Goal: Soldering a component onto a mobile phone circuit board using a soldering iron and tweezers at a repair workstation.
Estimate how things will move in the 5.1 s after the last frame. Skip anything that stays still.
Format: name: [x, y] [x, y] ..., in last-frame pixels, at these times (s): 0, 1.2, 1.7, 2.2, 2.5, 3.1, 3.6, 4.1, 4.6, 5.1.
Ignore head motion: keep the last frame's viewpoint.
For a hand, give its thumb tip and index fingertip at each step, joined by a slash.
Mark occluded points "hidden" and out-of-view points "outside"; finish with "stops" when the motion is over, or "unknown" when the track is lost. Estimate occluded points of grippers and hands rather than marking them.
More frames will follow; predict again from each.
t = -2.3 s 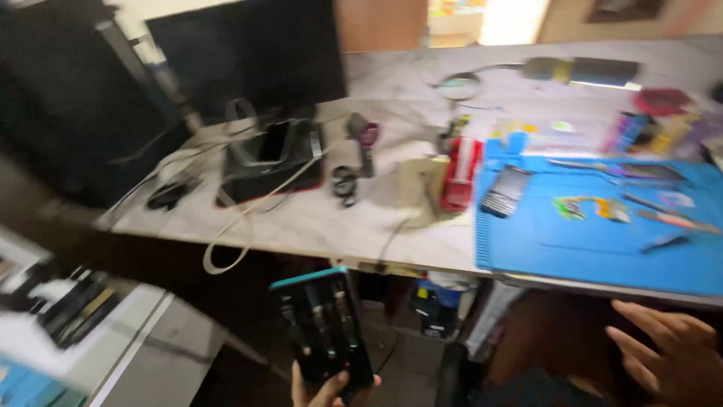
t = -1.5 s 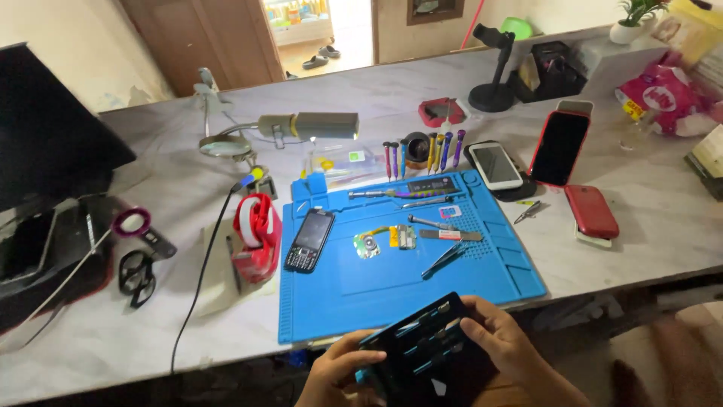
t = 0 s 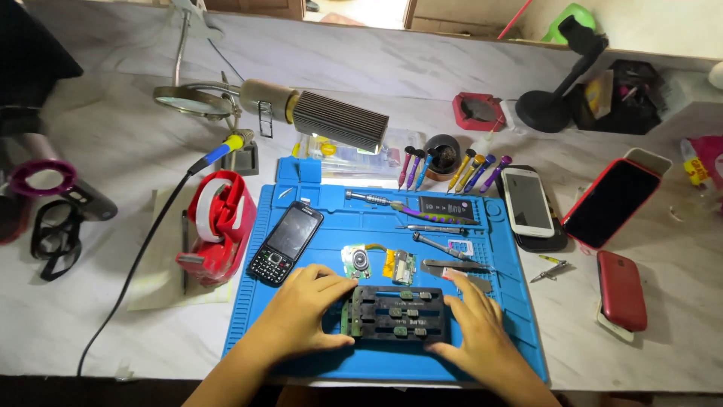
phone circuit board with orange flex cable and speaker: [390, 265] [397, 273] [396, 273] [373, 299] [375, 304] [369, 300] [370, 299] [370, 296] [369, 294] [369, 289]
left hand: [350, 345]/[357, 283] [349, 268]/[352, 235] [358, 226]/[368, 208] [361, 230]/[364, 221] [365, 274]/[367, 266] [342, 295]/[368, 268] [326, 310]/[326, 287] [332, 316]/[328, 287] [327, 314]/[328, 285] [338, 296]/[326, 288]
right hand: [427, 352]/[438, 309] [408, 266]/[398, 241] [402, 259]/[402, 249] [379, 273]/[382, 271] [385, 283]/[378, 266] [376, 291]/[380, 281] [381, 296]/[386, 285] [385, 300]/[386, 283] [395, 300]/[400, 288] [388, 295]/[390, 286]

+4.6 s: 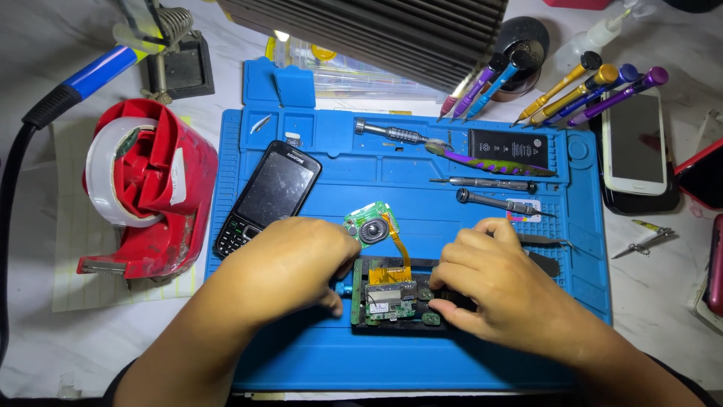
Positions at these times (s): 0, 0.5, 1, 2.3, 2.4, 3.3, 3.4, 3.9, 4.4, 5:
phone circuit board with orange flex cable and speaker: [391, 288] [392, 289] [389, 288] [387, 292] [388, 292] [405, 288] [411, 288] stops
left hand: [332, 320]/[331, 276] [346, 295]/[328, 284] [344, 297]/[326, 279] [340, 306]/[334, 281] [341, 306]/[333, 281] [393, 319]/[402, 292] [401, 314]/[398, 293] [401, 312]/[403, 296] [398, 317]/[400, 292] [394, 318]/[400, 291]
right hand: [430, 306]/[440, 293] [422, 303]/[425, 291] [448, 288]/[443, 282] [451, 283]/[421, 291] [465, 282]/[432, 292] [475, 283]/[434, 296] [475, 284]/[431, 296] [463, 295]/[447, 279] [479, 294]/[469, 317] [458, 297]/[462, 317]

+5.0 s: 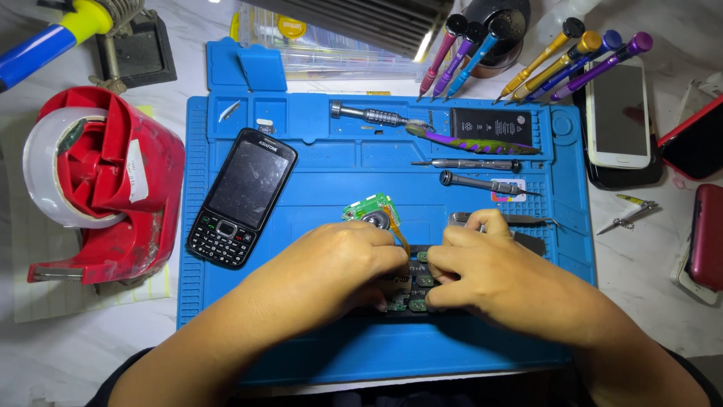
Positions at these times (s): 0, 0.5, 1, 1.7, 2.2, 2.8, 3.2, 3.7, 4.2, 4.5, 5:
black PCB holder clamp with blue knob: [409, 284] [411, 285] [408, 283] [409, 285] [411, 286] [406, 283] [397, 285] [394, 285] [397, 286] [400, 285] [406, 283]
phone circuit board with orange flex cable and speaker: [395, 277] [396, 279] [394, 278] [392, 280] [399, 279] [392, 279] [384, 283] [380, 281] [383, 280] [384, 280] [393, 277]
left hand: [376, 307]/[379, 279] [378, 310]/[381, 281] [396, 300]/[390, 265] [371, 294]/[369, 272] [375, 294]/[372, 275] [353, 265]/[343, 246] [344, 275]/[341, 249] [319, 297]/[326, 247] [314, 300]/[329, 253] [311, 294]/[322, 258] [311, 287]/[324, 258]
right hand: [440, 282]/[445, 302] [458, 283]/[463, 308] [463, 283]/[472, 304] [445, 284]/[446, 284] [482, 266]/[474, 289] [470, 278]/[474, 289] [397, 299]/[394, 264] [387, 294]/[390, 272] [391, 292]/[393, 273] [395, 292]/[394, 272] [469, 294]/[475, 278]

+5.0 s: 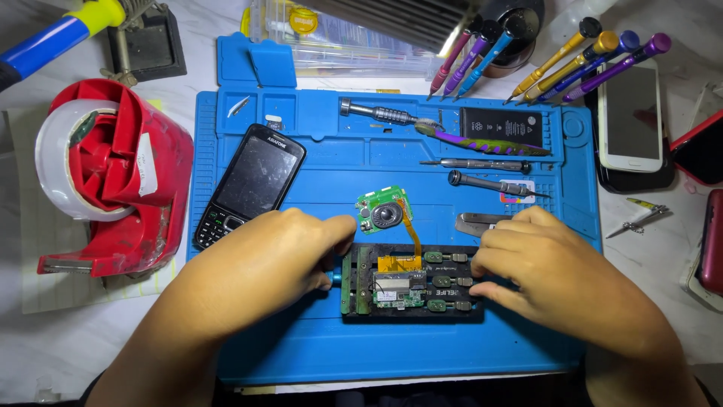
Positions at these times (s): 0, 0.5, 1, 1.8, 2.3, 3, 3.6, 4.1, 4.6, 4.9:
left hand: [317, 285]/[330, 256] [313, 284]/[327, 257] [396, 307]/[388, 278] [396, 313]/[397, 279] [391, 314]/[395, 278] [395, 313]/[388, 274] [395, 313]/[389, 279] [364, 314]/[377, 282] [370, 298]/[376, 280] [363, 305]/[373, 282]
right hand: [475, 295]/[482, 280] [462, 282]/[485, 279] [462, 288]/[486, 281] [461, 283]/[482, 279] [461, 282]/[483, 280] [459, 282]/[486, 278] [451, 291]/[491, 273] [458, 266]/[506, 256] [447, 266]/[500, 258] [468, 311]/[509, 283]

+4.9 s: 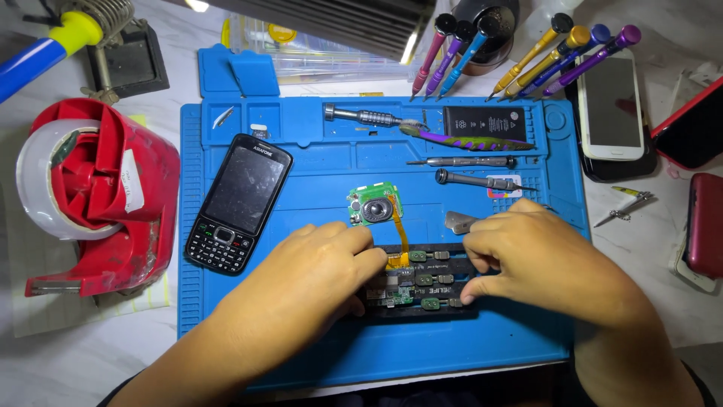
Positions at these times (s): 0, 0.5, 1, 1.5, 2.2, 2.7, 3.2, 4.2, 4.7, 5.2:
left hand: [356, 304]/[365, 281] [359, 300]/[365, 277] [352, 303]/[361, 277] [310, 292]/[302, 280] [318, 291]/[317, 278] [315, 299]/[316, 272] [323, 294]/[306, 282] [324, 296]/[320, 274] [325, 296]/[317, 280] [325, 297]/[317, 282]
right hand: [461, 304]/[499, 274] [443, 310]/[483, 289] [443, 313]/[480, 288] [471, 304]/[489, 275] [470, 303]/[491, 275] [469, 304]/[490, 275] [469, 303]/[489, 275] [471, 299]/[487, 272] [471, 301]/[491, 273] [463, 322]/[459, 266]

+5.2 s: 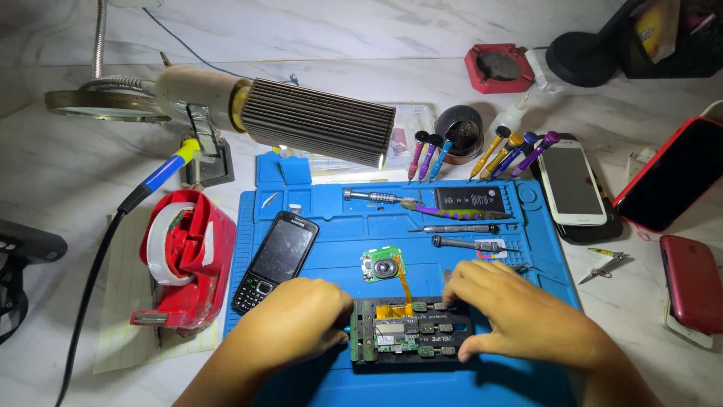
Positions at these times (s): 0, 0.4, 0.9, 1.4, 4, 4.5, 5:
black PCB holder clamp with blue knob: [412, 333] [412, 335] [408, 321] [411, 322] [411, 308] stops
flat metal pry tool with red and white label: [455, 280] [455, 280] [468, 282] [481, 284] hidden [484, 278] [484, 278]
left hand: [339, 339]/[334, 327] [340, 339]/[331, 328] [335, 328]/[325, 318] [357, 378]/[363, 285] unknown
right hand: [458, 362]/[451, 312] [449, 387]/[419, 307] [445, 343]/[433, 288] [480, 293]/[479, 271] unknown

